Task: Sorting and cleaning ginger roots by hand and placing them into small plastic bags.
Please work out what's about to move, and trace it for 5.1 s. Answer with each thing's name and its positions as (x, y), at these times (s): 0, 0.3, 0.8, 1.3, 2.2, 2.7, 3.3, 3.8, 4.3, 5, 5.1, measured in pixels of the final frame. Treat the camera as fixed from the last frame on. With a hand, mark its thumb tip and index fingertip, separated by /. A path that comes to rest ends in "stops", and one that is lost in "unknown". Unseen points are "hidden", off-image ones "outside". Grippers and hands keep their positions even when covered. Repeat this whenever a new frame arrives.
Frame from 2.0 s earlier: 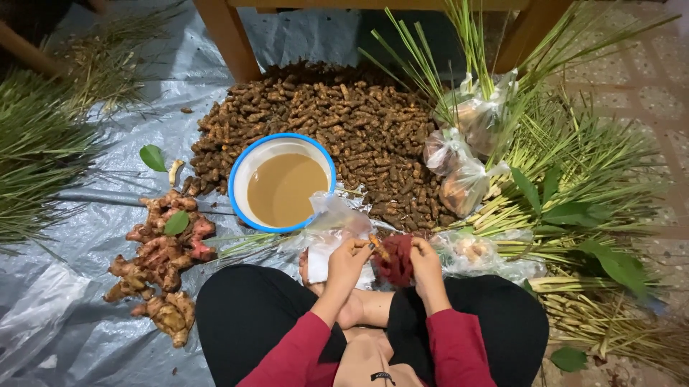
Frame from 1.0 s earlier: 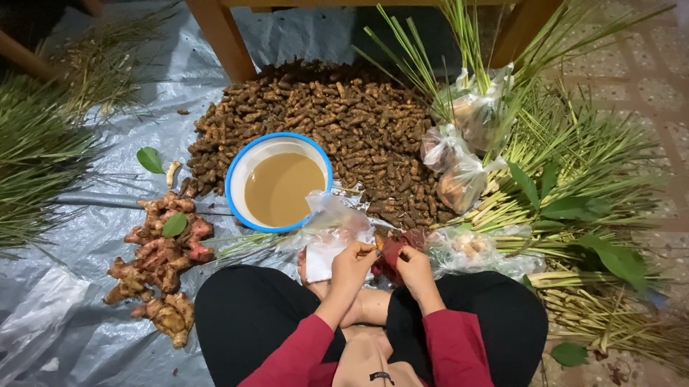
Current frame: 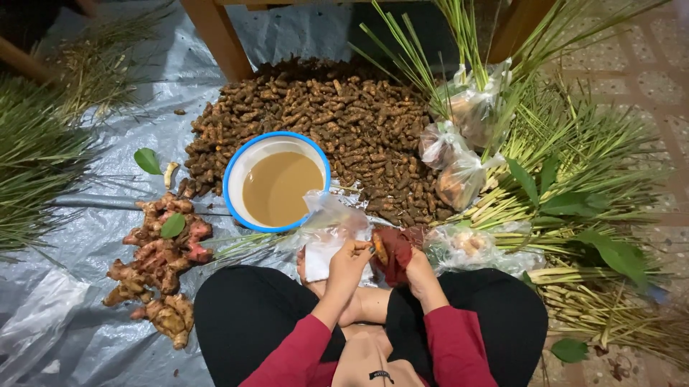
left hand: (371, 249)/(371, 245) (377, 254)/(376, 250) (377, 256)/(378, 251) (367, 246)/(366, 242) (370, 252)/(370, 246) (375, 261)/(378, 253) (377, 257)/(379, 249) (371, 252)/(370, 248) (379, 263)/(378, 259) (374, 253)/(369, 251) (376, 252)/(369, 253)
right hand: (396, 243)/(394, 252) (385, 251)/(387, 250) (392, 247)/(392, 248) (396, 243)/(392, 247) (394, 242)/(393, 242) (386, 248)/(385, 245) (395, 243)/(393, 245) (392, 245)/(389, 244) (392, 250)/(392, 248) (381, 262)/(386, 264) (381, 262)/(384, 264)

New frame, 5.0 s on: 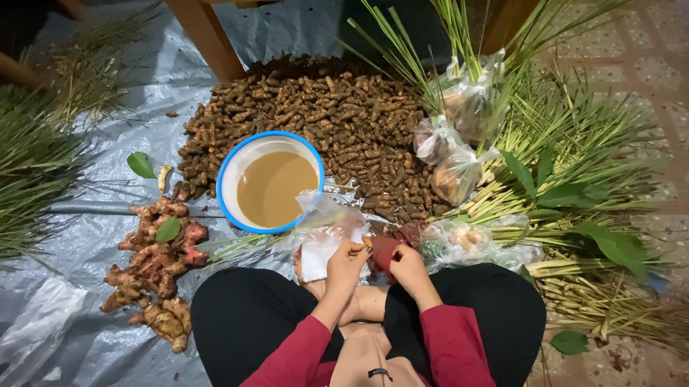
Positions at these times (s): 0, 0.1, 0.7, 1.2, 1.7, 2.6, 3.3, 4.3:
right hand: (377, 259)/(383, 261) (377, 259)/(381, 260) (384, 249)/(384, 261) (403, 241)/(403, 239) (388, 248)/(388, 244) (384, 250)/(386, 255) (397, 242)/(398, 242) (403, 244)/(394, 247)

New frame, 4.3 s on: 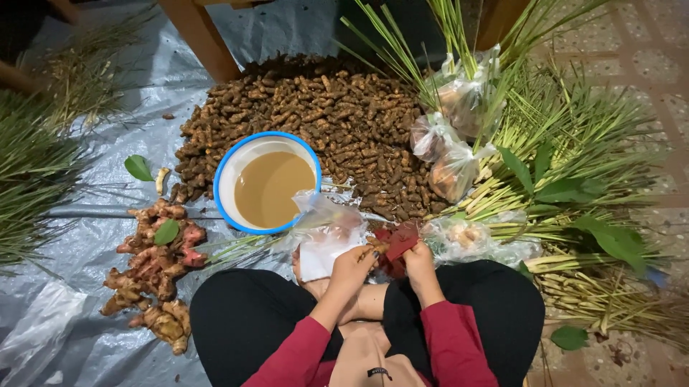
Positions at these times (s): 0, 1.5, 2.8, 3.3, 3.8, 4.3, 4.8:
left hand: (374, 255)/(375, 251) (371, 246)/(375, 254) (364, 246)/(364, 242) (364, 246)/(364, 241) (368, 249)/(367, 245) (370, 249)/(368, 246) (383, 258)/(381, 251)
right hand: (402, 241)/(393, 245) (392, 255)/(387, 251) (408, 236)/(403, 234) (428, 231)/(418, 236) (432, 232)/(417, 227) (407, 247)/(403, 234) (386, 251)/(388, 238)

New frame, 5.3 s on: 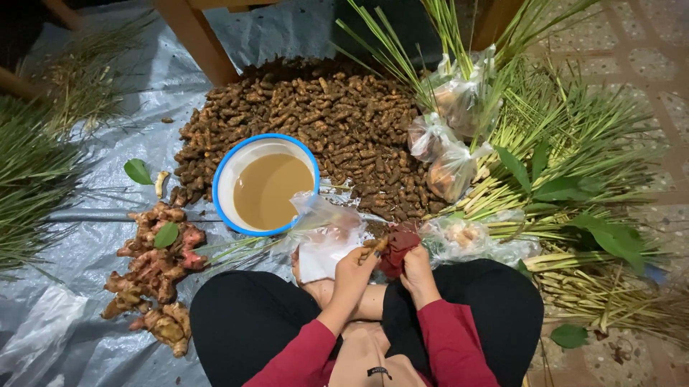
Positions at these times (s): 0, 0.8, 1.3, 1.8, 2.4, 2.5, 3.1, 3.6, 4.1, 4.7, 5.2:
left hand: (376, 254)/(375, 254) (377, 254)/(374, 255) (369, 251)/(375, 256) (372, 255)/(375, 259) (372, 252)/(376, 266) (375, 253)/(379, 269) (372, 258)/(378, 260) (359, 244)/(368, 258) (363, 245)/(371, 257) (374, 254)/(370, 255) (365, 248)/(365, 251)
right hand: (393, 244)/(395, 235) (381, 255)/(383, 247) (388, 249)/(390, 241) (377, 255)/(379, 250) (383, 252)/(385, 243) (384, 253)/(386, 243) (396, 249)/(397, 243) (394, 239)/(390, 239) (375, 253)/(381, 242) (384, 251)/(383, 250) (382, 246)/(382, 245)

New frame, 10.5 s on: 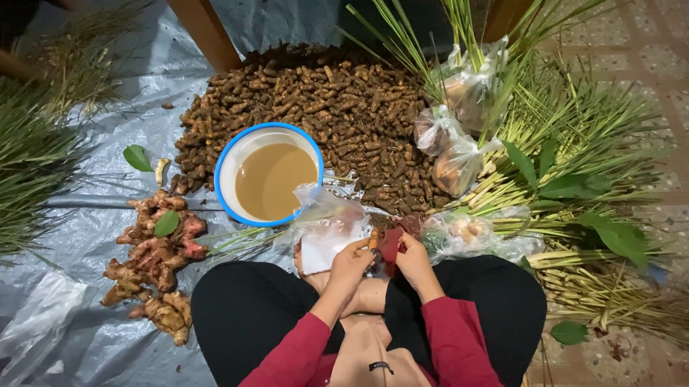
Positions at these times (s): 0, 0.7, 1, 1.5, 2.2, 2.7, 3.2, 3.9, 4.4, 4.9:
dark red cloth: (391, 246) (393, 249) (395, 254) (400, 247) (399, 246) (406, 243) (401, 248) (390, 248) (393, 243) (399, 242)
right hand: (379, 248)/(385, 245) (387, 241)/(387, 246) (391, 238)/(390, 244) (405, 234)/(399, 232) (409, 234)/(407, 235) (407, 241)/(412, 230) (398, 256)/(399, 251) (378, 252)/(381, 243) (390, 244)/(388, 246) (421, 228)/(421, 230)

